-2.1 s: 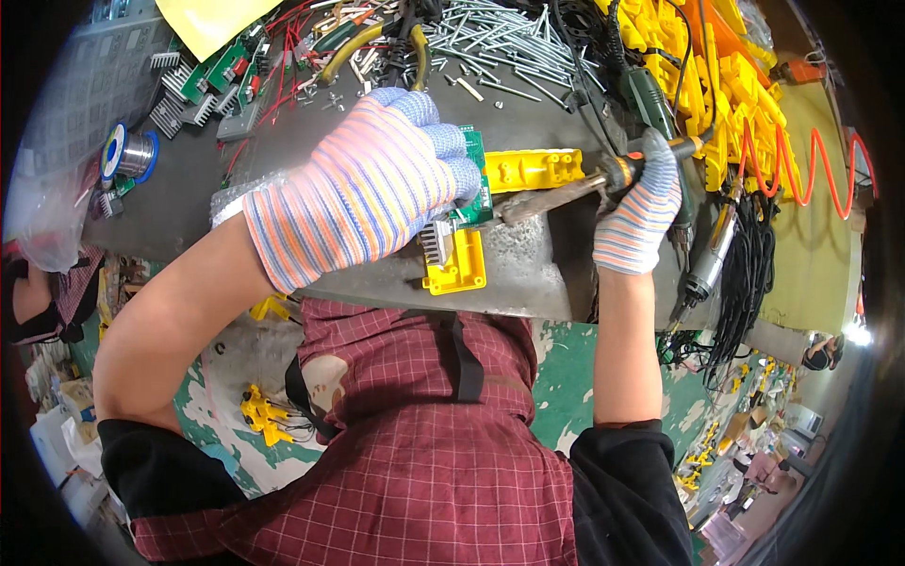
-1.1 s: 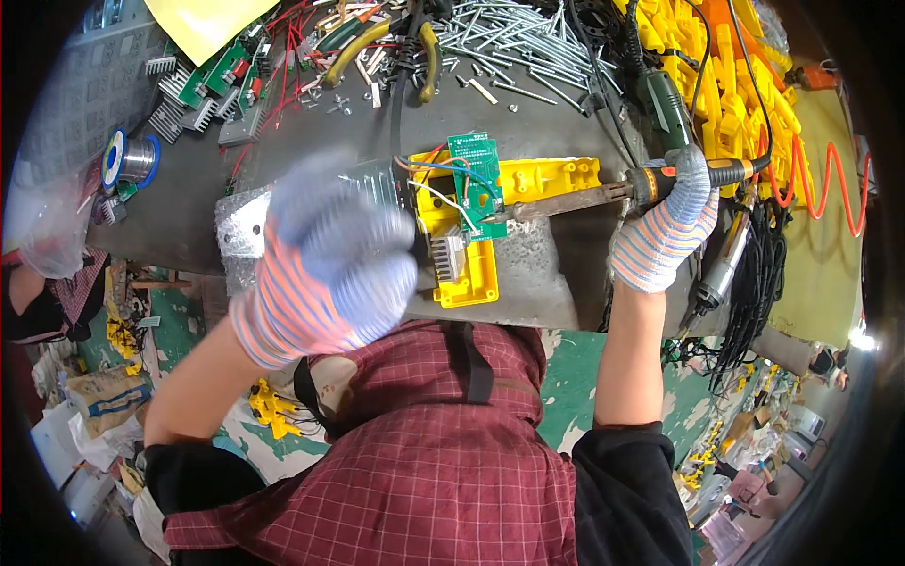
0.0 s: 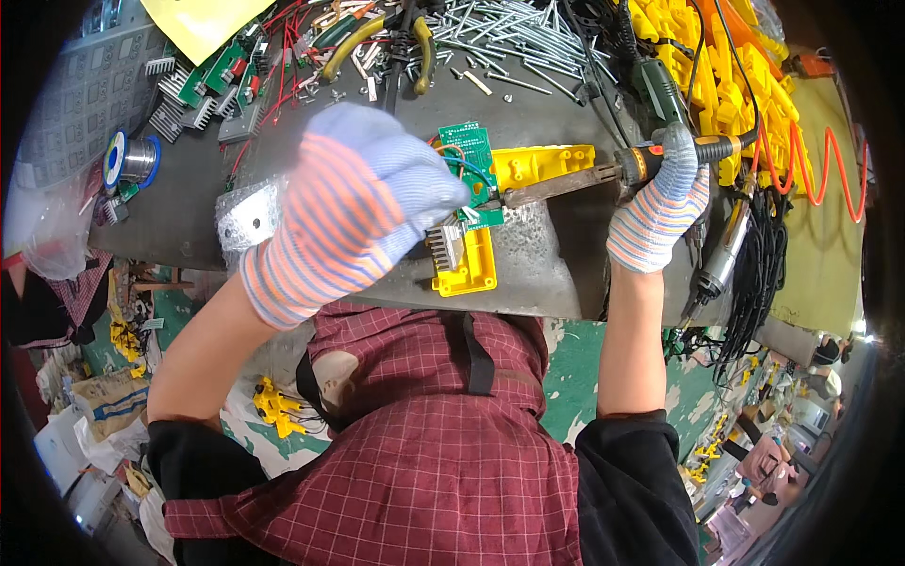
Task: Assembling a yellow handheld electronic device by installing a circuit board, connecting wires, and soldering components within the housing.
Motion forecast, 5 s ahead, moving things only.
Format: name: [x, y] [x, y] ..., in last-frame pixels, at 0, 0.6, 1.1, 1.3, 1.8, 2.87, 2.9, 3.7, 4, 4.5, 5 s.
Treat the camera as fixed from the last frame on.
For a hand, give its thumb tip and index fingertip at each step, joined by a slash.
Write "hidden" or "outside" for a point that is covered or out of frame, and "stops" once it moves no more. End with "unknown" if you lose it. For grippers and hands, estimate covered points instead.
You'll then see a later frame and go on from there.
soldering iron with black and orange handle: [628, 167] [641, 174] [632, 157] [624, 152] [619, 150] [605, 137] [605, 137] [697, 162] [712, 160] [666, 8] outside
green circuit board with heat sink: [470, 178] [481, 198] [480, 207] [480, 209] [480, 210] [482, 212] [483, 210] [483, 215] [483, 214] [488, 223] [483, 194]
left hand: [436, 210]/[445, 195] [454, 203]/[459, 187] [457, 202]/[477, 179] [456, 201]/[483, 176] [459, 209]/[486, 177] [464, 212]/[485, 180] [464, 213]/[486, 182] [467, 208]/[480, 175] [470, 206]/[476, 179] [469, 216]/[480, 190] [460, 219]/[475, 186]
right hand: [681, 127]/[671, 132] [692, 135]/[677, 138] [676, 112]/[667, 117] [661, 107]/[655, 114] [662, 103]/[651, 113] [635, 89]/[628, 102] [633, 88]/[628, 103] [739, 119]/[726, 132] [758, 123]/[739, 133] [694, 23]/[698, 14] outside

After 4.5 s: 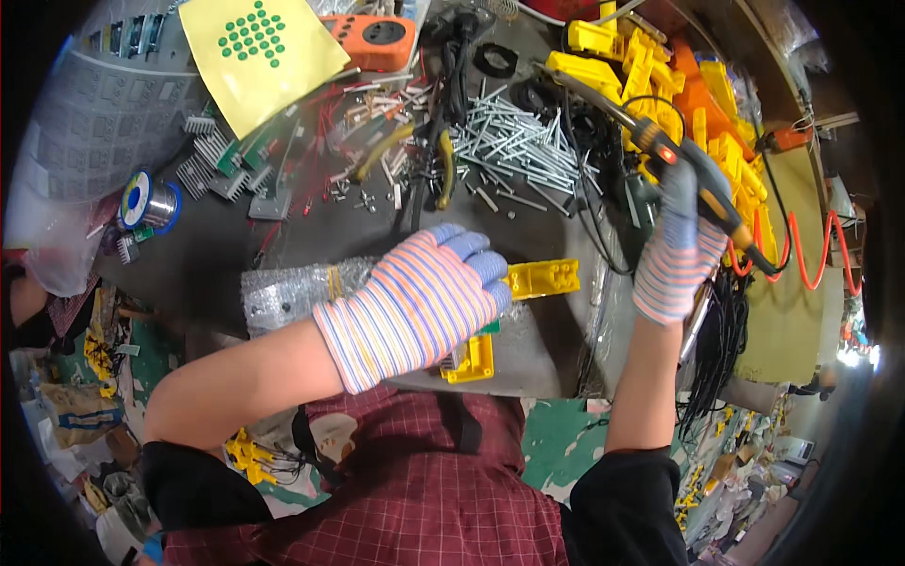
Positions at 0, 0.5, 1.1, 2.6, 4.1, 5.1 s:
soldering iron with black and orange handle: [659, 144] [557, 58] hidden hidden hidden hidden
yellow device housing with bubble-wrapped nozzle: [474, 304] [474, 304] [470, 301] [459, 294] [481, 305] [494, 301]
green circuit board with heat sink: [489, 323] [491, 302] [481, 291] [482, 278] [470, 325] [465, 356]
black power cord with plug: [450, 92] [450, 92] [450, 92] [450, 92] [477, 168] [487, 175]
left hand: [474, 315]/[483, 293] [468, 320]/[483, 293] [431, 323]/[459, 293] [412, 257]/[403, 246] [462, 254]/[467, 229] [473, 276]/[475, 243]
right hand: [680, 164]/[685, 145] [531, 67]/[539, 33] [518, 326]/[526, 306] [463, 366]/[449, 323] [478, 385]/[465, 342] [479, 397]/[471, 350]

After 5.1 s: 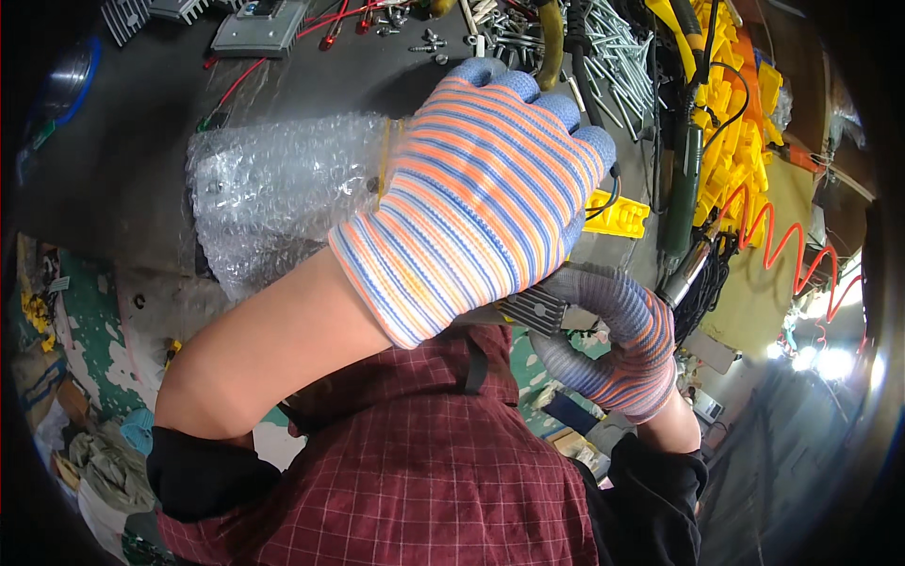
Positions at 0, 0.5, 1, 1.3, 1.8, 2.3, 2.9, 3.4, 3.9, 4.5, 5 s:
yellow device housing with bubble-wrapped nozzle: [573, 226] [574, 234] [598, 235] [561, 220] [560, 216] [564, 232] [526, 214] [611, 216] [573, 205] [557, 195] [545, 261]
green circuit board with heat sink: [537, 294] [516, 300] [536, 239] [546, 206] [543, 207] [542, 226] [515, 216] [506, 214] [488, 210] [474, 194] [536, 269]
black power cord with plug: [583, 71] [580, 70] [552, 19] stops
left hand: [561, 191]/[574, 151] [563, 179]/[574, 139] [720, 368]/[764, 332] [690, 357]/[687, 337] [659, 323]/[663, 305] [463, 240]/[516, 156] [442, 227]/[505, 191] [582, 343]/[588, 221] [553, 296]/[567, 210] [529, 272]/[559, 222] [482, 286]/[525, 247]
right hand: [539, 342]/[552, 289] [518, 328]/[532, 280] [387, 268]/[443, 126] [375, 280]/[424, 136] [401, 255]/[422, 138] [587, 257]/[599, 235] [542, 234]/[553, 197] [647, 250]/[656, 207] [627, 222]/[581, 152] [621, 215]/[585, 150] [679, 209]/[693, 194]

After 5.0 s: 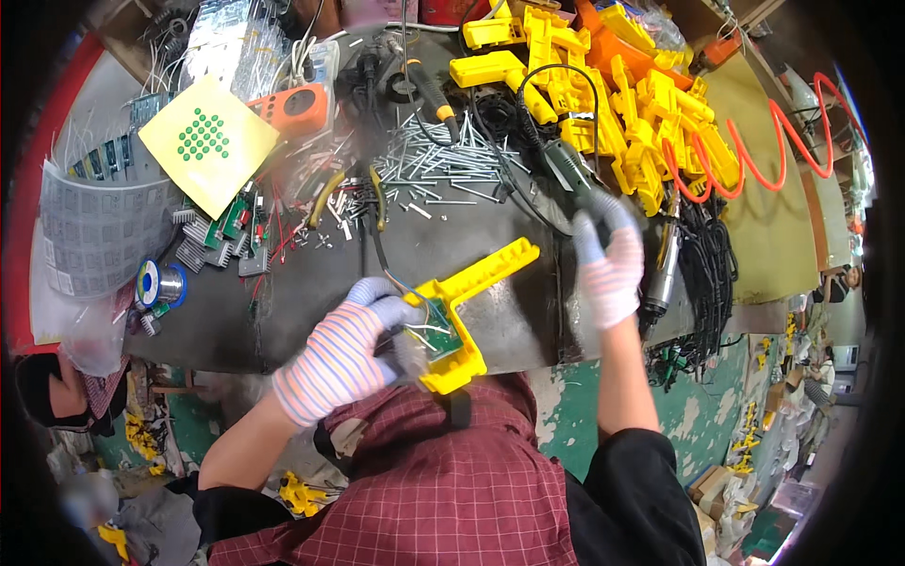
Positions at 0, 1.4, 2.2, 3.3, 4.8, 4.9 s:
yellow device housing with bubble-wrapped nozzle: [441, 323] [430, 313] [430, 313] [442, 307] [433, 302] [442, 300]
dark green electric screwdriver: [580, 181] [616, 336] [617, 329] [534, 340] [507, 277] [507, 277]
black power cord with plug: [371, 177] [371, 177] [371, 177] [371, 177] [371, 177] [373, 144]
left hand: [408, 351]/[417, 319] [401, 326]/[410, 307] [417, 326]/[427, 302] [414, 339]/[433, 303] [438, 319]/[422, 289] [448, 325]/[430, 283]
right hand: [578, 218]/[586, 195] [719, 389]/[694, 204] [711, 364]/[674, 191] [507, 353]/[514, 211] [412, 170]/[407, 117] [341, 120]/[340, 83]

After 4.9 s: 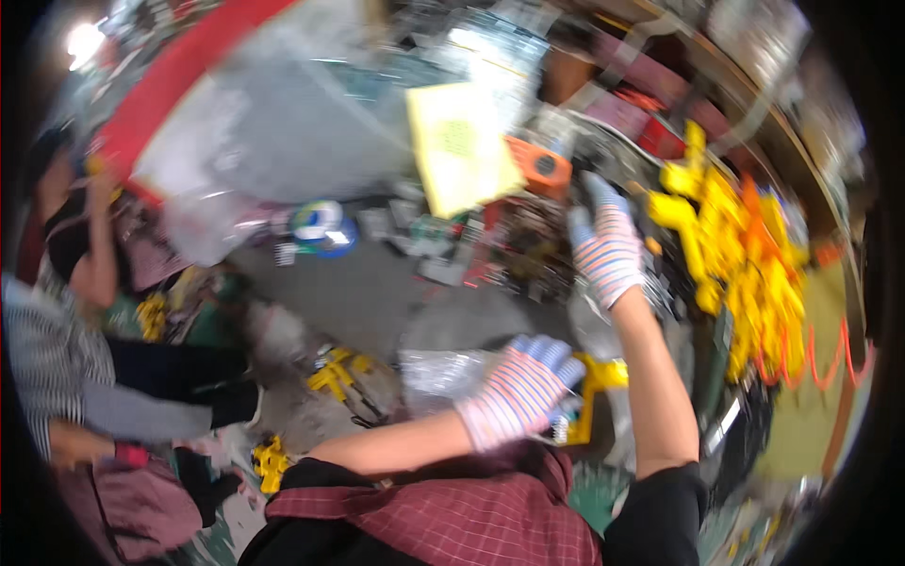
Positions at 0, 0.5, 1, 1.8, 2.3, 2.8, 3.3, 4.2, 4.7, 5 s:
yellow device housing with bubble-wrapped nozzle: [580, 385] [578, 390] [577, 398] [569, 372] stops
black power cord with plug: [588, 263] [597, 154] [665, 296] [638, 252] [632, 246] [628, 246] [625, 249] [622, 252] [626, 266] [626, 266]
yellow sheet of green dot stickers: [460, 146] [460, 146] [460, 146] [460, 146] [460, 146] [460, 146] [471, 157] [494, 214] [487, 221] [487, 221]
translucent sheet of gray panel labels: [318, 120] [318, 120] [318, 120] [318, 120] [318, 120] [318, 120] [318, 120] [318, 120] [307, 136] [316, 116]
left hand: [570, 405]/[574, 368] [535, 402]/[552, 355] [518, 404]/[528, 369] [511, 399]/[530, 359] [511, 402]/[529, 360] [511, 387]/[510, 345] [447, 185]/[431, 153] [461, 206]/[457, 178] [404, 283]/[400, 266] [289, 223]/[248, 202]
right hand: [578, 211]/[588, 180] [592, 166]/[600, 146] [727, 130]/[743, 103] [587, 151]/[576, 132] [588, 148]/[573, 140] [587, 140]/[569, 131] [573, 149]/[559, 136] [562, 152]/[555, 144] [454, 139]/[461, 115] [340, 108]/[353, 92]

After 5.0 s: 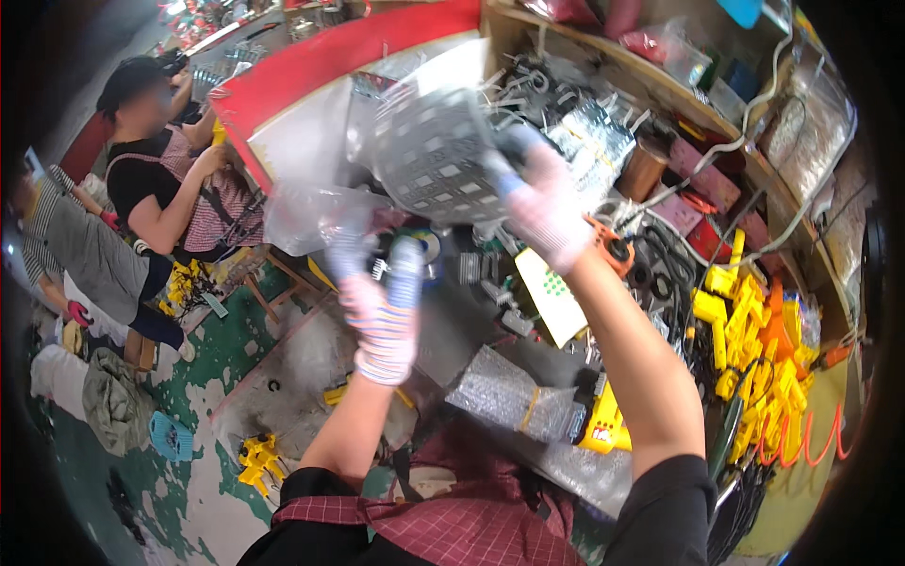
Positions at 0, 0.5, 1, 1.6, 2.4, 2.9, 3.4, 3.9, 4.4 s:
translucent sheet of gray panel labels: [436, 153] [500, 225] [506, 239] [502, 269] [449, 252] stops
small gray display panel label: hidden hidden hidden [555, 245] [633, 381] [611, 407] [607, 437] [599, 434] [598, 434]
left hand: [413, 240]/[369, 210] [375, 240]/[442, 211] [491, 314]/[489, 246] [500, 314]/[513, 263] [602, 404]/[615, 375] [601, 406]/[595, 353] [568, 448]/[564, 413] stops
right hand: [481, 156]/[486, 146] [610, 252]/[601, 244] [560, 296]/[581, 226] [551, 266]/[561, 249] [622, 428]/[623, 361] [618, 422]/[615, 417] [622, 440]/[616, 453] [613, 434]/[610, 450] [612, 435]/[609, 448]

